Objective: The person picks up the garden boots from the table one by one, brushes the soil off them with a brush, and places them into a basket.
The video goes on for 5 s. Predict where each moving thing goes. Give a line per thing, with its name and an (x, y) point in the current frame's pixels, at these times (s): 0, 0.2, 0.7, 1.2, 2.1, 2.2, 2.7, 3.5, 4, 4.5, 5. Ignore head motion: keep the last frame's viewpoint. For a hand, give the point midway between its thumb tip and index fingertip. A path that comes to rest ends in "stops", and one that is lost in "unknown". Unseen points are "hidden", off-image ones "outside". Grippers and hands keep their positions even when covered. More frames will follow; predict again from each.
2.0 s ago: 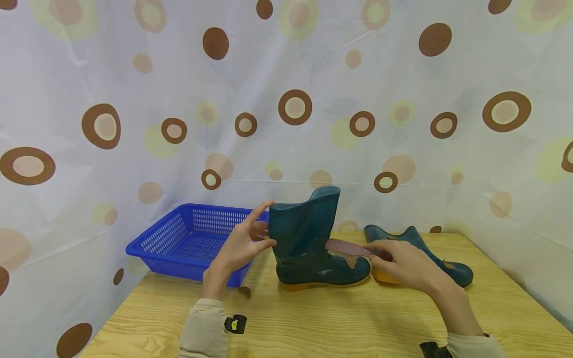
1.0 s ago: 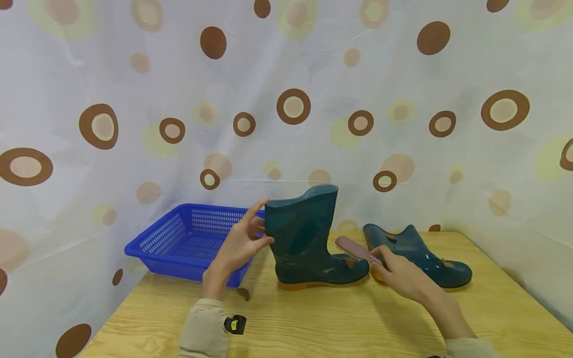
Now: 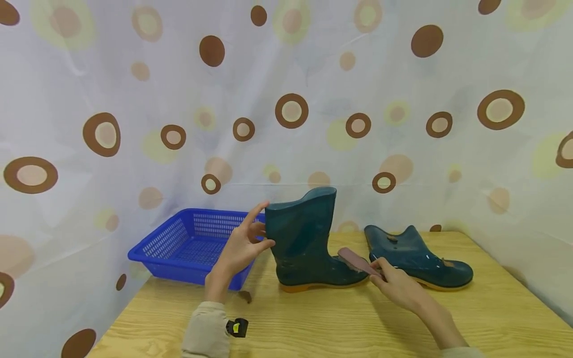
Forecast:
pink scrub brush: (363, 265) (364, 265) (366, 260) (365, 264) (363, 262) (362, 263) (369, 265) (368, 263) (371, 266) (375, 259) (371, 265)
right hand: (371, 269) (372, 268) (375, 264) (374, 268) (371, 264) (370, 266) (378, 269) (376, 266) (379, 270) (383, 263) (379, 269)

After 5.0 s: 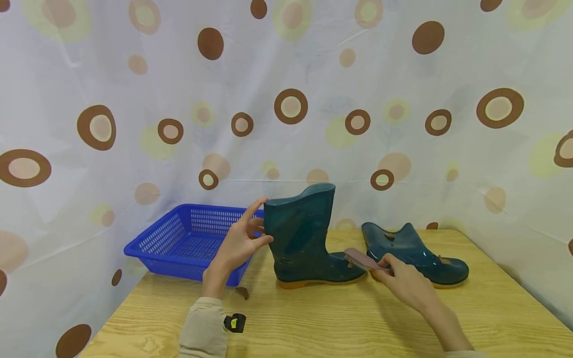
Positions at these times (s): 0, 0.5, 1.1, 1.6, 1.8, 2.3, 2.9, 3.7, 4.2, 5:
pink scrub brush: (369, 263) (372, 265) (367, 262) (369, 267) (371, 266) (370, 262) (373, 267) (374, 265) (371, 276) (373, 265)
right hand: (377, 266) (381, 269) (375, 267) (380, 271) (382, 269) (379, 266) (385, 271) (385, 270) (385, 277) (381, 268)

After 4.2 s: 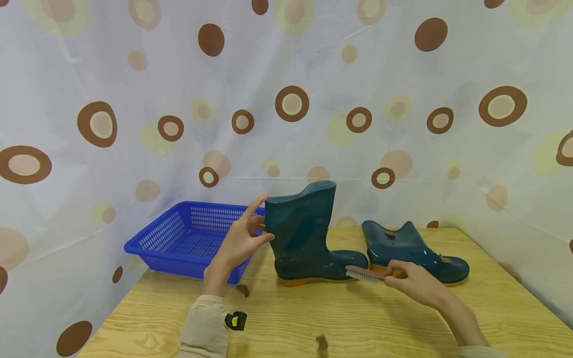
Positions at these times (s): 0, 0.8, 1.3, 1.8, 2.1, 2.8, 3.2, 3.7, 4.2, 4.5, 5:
teal rubber garden boot: (305, 242) (305, 242) (305, 242) (305, 241) (306, 241) (311, 251) (322, 257) (331, 260) stops
pink scrub brush: (372, 274) (373, 263) (372, 275) (370, 257) (367, 250) (361, 237) (359, 237) (364, 236) (366, 235) stops
left hand: (279, 214) (278, 214) (279, 214) (278, 214) (278, 214) (296, 221) (321, 232) (331, 227) (334, 230) (327, 222) (336, 205)
right hand: (386, 276) (382, 266) (385, 275) (380, 260) (378, 254) (371, 243) (369, 243) (373, 243) (375, 243) stops

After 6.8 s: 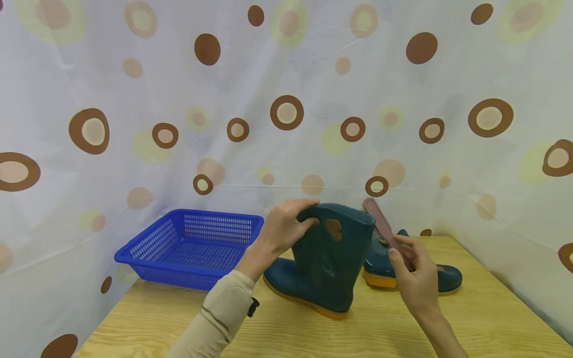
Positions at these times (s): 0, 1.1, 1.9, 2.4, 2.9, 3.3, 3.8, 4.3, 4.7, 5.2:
pink scrub brush: (386, 230) (372, 231) (374, 231) (371, 236) (371, 238) (377, 239) (377, 228) (374, 237) (380, 241) (370, 235)
left hand: (324, 211) (329, 213) (313, 220) stops

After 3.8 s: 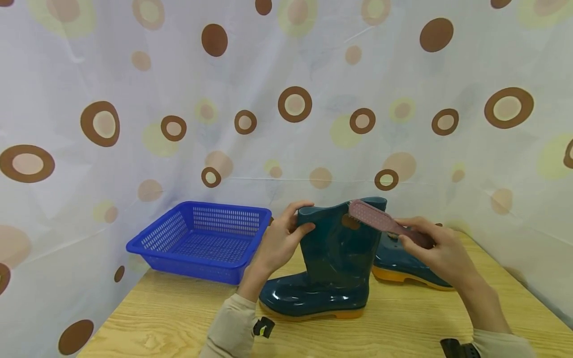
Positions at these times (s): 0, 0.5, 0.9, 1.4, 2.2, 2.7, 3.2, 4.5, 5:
pink scrub brush: (387, 223) (383, 232) (390, 235) (380, 230) (379, 235) (380, 234) (384, 227) (388, 227) (386, 240)

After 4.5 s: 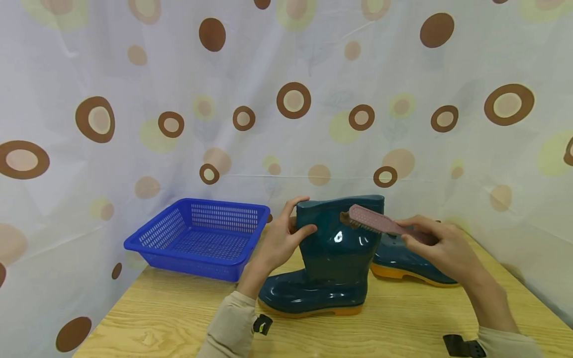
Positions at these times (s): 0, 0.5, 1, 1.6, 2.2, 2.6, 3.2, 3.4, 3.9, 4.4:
pink scrub brush: (387, 225) (385, 237) (393, 220) (383, 234) (387, 224) (379, 237) (385, 224) (382, 227) (380, 237) (380, 230)

